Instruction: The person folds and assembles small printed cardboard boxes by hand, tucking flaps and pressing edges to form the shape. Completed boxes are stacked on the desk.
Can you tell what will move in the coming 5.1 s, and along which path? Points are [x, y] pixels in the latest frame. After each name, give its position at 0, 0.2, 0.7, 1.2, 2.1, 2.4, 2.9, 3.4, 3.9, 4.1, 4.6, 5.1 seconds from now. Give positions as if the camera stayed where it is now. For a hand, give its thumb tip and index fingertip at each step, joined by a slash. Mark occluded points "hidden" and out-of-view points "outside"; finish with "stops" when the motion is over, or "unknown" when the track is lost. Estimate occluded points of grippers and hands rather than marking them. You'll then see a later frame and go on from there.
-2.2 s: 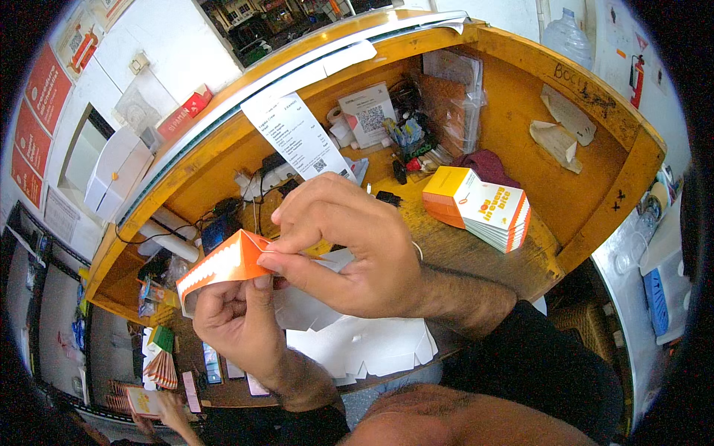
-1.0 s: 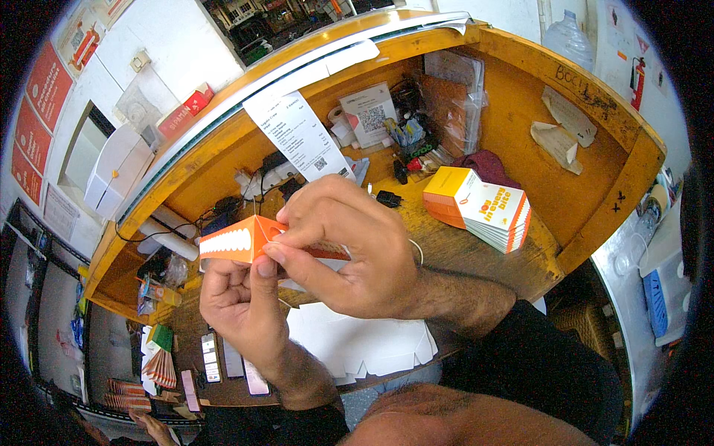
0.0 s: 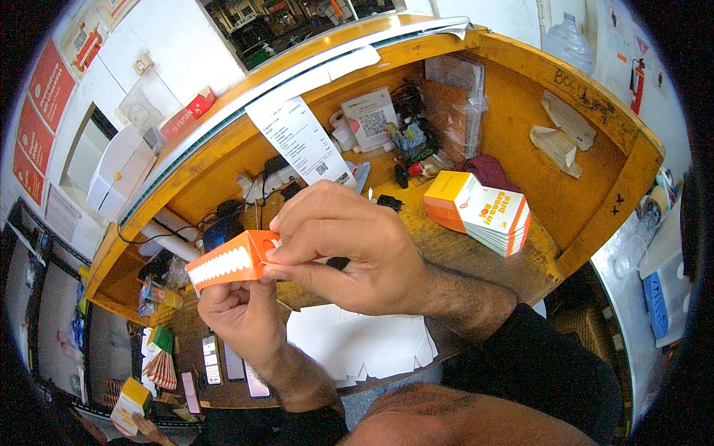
printed orange, yellow, green and white cardboard box: [241, 261] [239, 268] [238, 278] [227, 292] [264, 251] [282, 254] [297, 265] [278, 279] [285, 303] [232, 303] [184, 191] [219, 218]
left hand: [259, 271]/[246, 255] [258, 273]/[240, 255] [263, 290]/[233, 258] [226, 290]/[227, 263] [260, 289]/[272, 267] [263, 288]/[280, 256] [168, 325]/[172, 254] [207, 289]/[239, 285] [208, 299]/[241, 294] [137, 330]/[157, 297] [213, 299]/[203, 254] [166, 301]/[179, 254]
right hand: [281, 276]/[286, 261] [277, 289]/[281, 273] [277, 300]/[285, 284] [277, 335]/[272, 308] [285, 298]/[261, 199] [293, 316]/[255, 215] [289, 285]/[302, 236] [273, 304]/[310, 282] [288, 298]/[322, 296] [286, 298]/[286, 277] [297, 244]/[269, 209] [277, 283]/[229, 267]

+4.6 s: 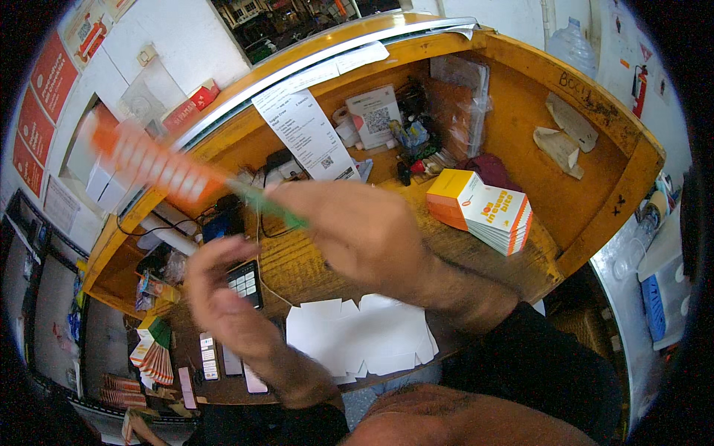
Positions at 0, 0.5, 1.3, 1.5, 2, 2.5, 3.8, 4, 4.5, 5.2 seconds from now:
printed orange, yellow, green and white cardboard box: [190, 178] [224, 208] [219, 214] [220, 234] [210, 196] [209, 221] [221, 262] [231, 270] [234, 259] [232, 260]
left hand: [216, 290]/[206, 245] [166, 293]/[181, 246] [201, 291]/[206, 251] [237, 260]/[240, 240] [227, 231]/[208, 228] [264, 232]/[253, 229] [288, 237]/[230, 211] [291, 244]/[247, 218] [276, 239]/[237, 218] [260, 261]/[255, 226]
right hand: [303, 236]/[276, 199] [283, 275]/[235, 257] [292, 276]/[267, 251] [298, 248]/[284, 223] [285, 236]/[289, 222] [289, 227]/[292, 208] [298, 238]/[295, 230] [298, 240]/[294, 231] [299, 246]/[292, 227] [290, 295]/[280, 273]

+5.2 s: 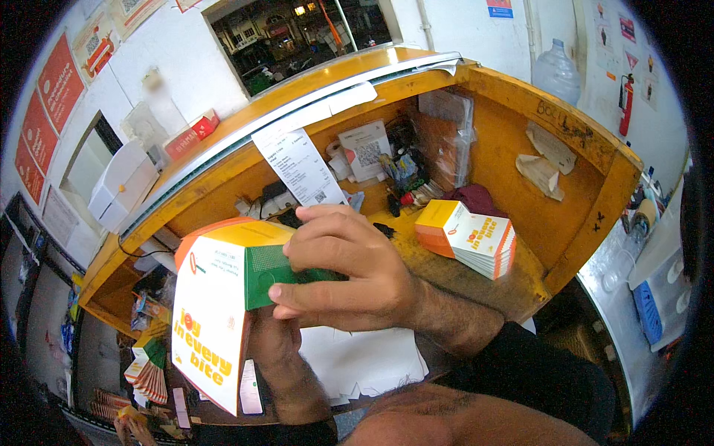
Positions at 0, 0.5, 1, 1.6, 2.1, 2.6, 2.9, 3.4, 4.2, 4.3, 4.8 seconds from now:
printed orange, yellow, green and white cardboard box: [234, 284] [219, 243] [233, 276] [227, 249] [259, 249] [266, 189] [234, 250] [230, 256] [230, 257] [230, 256] [226, 232]
left hand: [260, 287]/[254, 255] [262, 308]/[236, 276] [287, 291]/[243, 266] [285, 280]/[251, 229] [305, 272]/[301, 264] [272, 256]/[265, 250] [274, 253]/[272, 253] [248, 254]/[249, 243] [256, 269]/[251, 248] [253, 269]/[249, 249] [256, 250]/[256, 245]
right hand: [288, 316]/[279, 296] [291, 310]/[272, 262] [289, 308]/[255, 267] [285, 275]/[274, 200] [305, 220]/[284, 211] [302, 216]/[315, 223] [290, 245]/[297, 234] [283, 269]/[297, 258] [284, 268]/[288, 255] [283, 269]/[286, 257] [289, 264]/[290, 254]

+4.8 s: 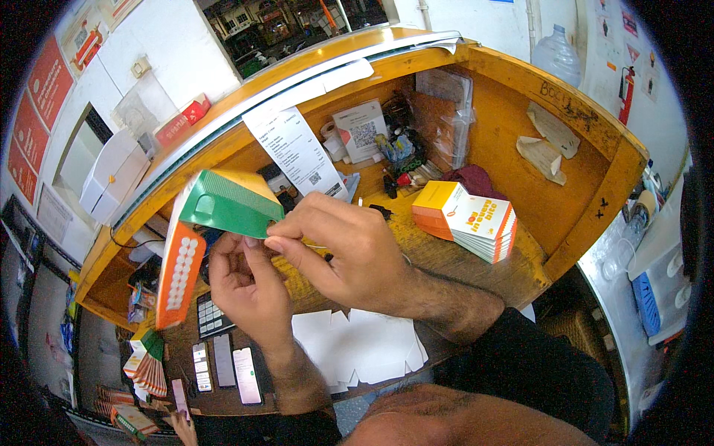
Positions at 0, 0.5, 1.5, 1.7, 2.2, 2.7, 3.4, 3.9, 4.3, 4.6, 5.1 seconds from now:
printed orange, yellow, green and white cardboard box: [214, 217] [212, 249] [210, 228] [210, 233] [211, 245] [210, 240] [214, 249] [215, 272] [214, 245] [214, 243] [215, 238]
left hand: [247, 235]/[247, 230] [229, 252]/[221, 239] [261, 259]/[254, 228] [260, 256]/[254, 226] [259, 262]/[247, 232] [268, 264]/[242, 225] [273, 259]/[265, 249] [265, 260]/[255, 241] [266, 252]/[257, 231] [270, 252]/[260, 233] [273, 249]/[264, 235]
right hand: [281, 248]/[281, 238] [271, 268]/[272, 251] [283, 248]/[285, 236] [281, 250]/[284, 235] [284, 254]/[283, 237] [282, 249]/[292, 239] [282, 245]/[286, 234] [279, 249]/[282, 241] [280, 240]/[285, 232] [283, 237]/[285, 227] [283, 233]/[287, 226]

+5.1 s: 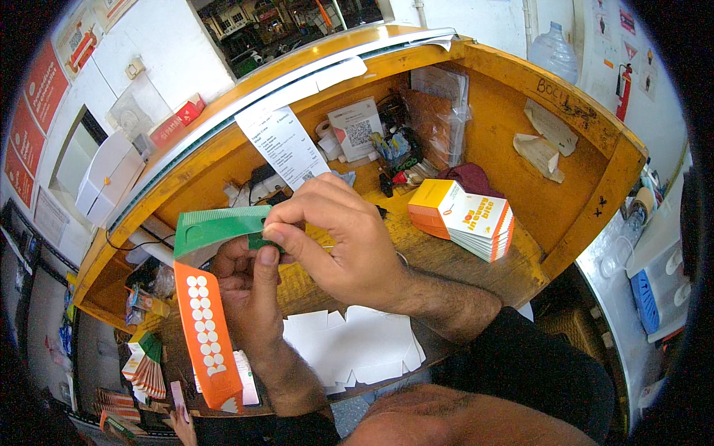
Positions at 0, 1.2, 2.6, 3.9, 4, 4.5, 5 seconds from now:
printed orange, yellow, green and white cardboard box: [207, 241] [213, 293] [212, 316] [179, 241] [177, 241] [232, 273] [211, 249]
left hand: [266, 251]/[257, 236] [252, 272]/[229, 240] [253, 275]/[243, 260] [243, 279]/[251, 282] [240, 275]/[252, 280] [161, 312]/[171, 266] [222, 273]/[199, 244]
right hand: [275, 235]/[279, 228] [265, 290]/[266, 270] [262, 302]/[258, 288] [263, 293]/[285, 273] [262, 292]/[289, 275] [281, 259]/[251, 211] [283, 258]/[253, 238]

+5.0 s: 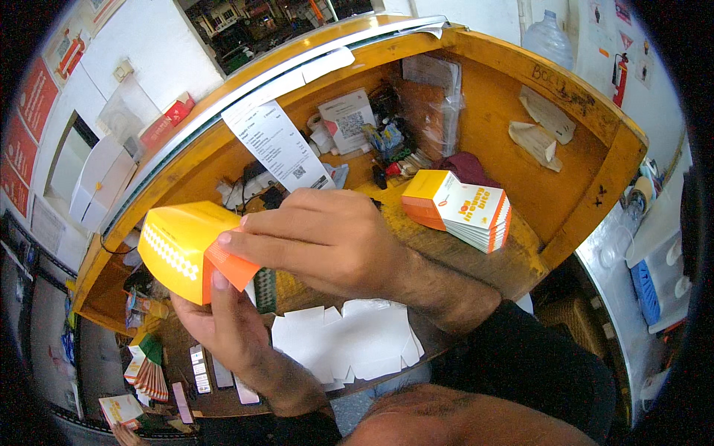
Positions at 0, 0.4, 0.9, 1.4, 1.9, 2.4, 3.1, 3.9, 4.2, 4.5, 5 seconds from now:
printed orange, yellow, green and white cardboard box: [199, 251] [216, 242] [227, 241] [233, 240] [237, 241] [236, 241] [232, 239] [224, 251] [215, 254] [209, 221] [234, 208]
left hand: [211, 275]/[188, 246] [212, 257]/[203, 252] [243, 257]/[224, 232] [249, 258]/[236, 230] [254, 263]/[242, 235] [250, 258]/[241, 235] [246, 264]/[231, 230] [222, 295]/[220, 256] [221, 300]/[225, 252] [236, 310]/[225, 260] [247, 284]/[212, 243]
right hand: [270, 258]/[238, 238] [260, 262]/[242, 234] [256, 260]/[251, 240] [260, 253]/[264, 241] [262, 246]/[270, 237] [261, 246]/[268, 237] [262, 253]/[264, 244] [256, 311]/[246, 297] [249, 316]/[237, 302] [258, 295]/[242, 274] [264, 285]/[262, 203]

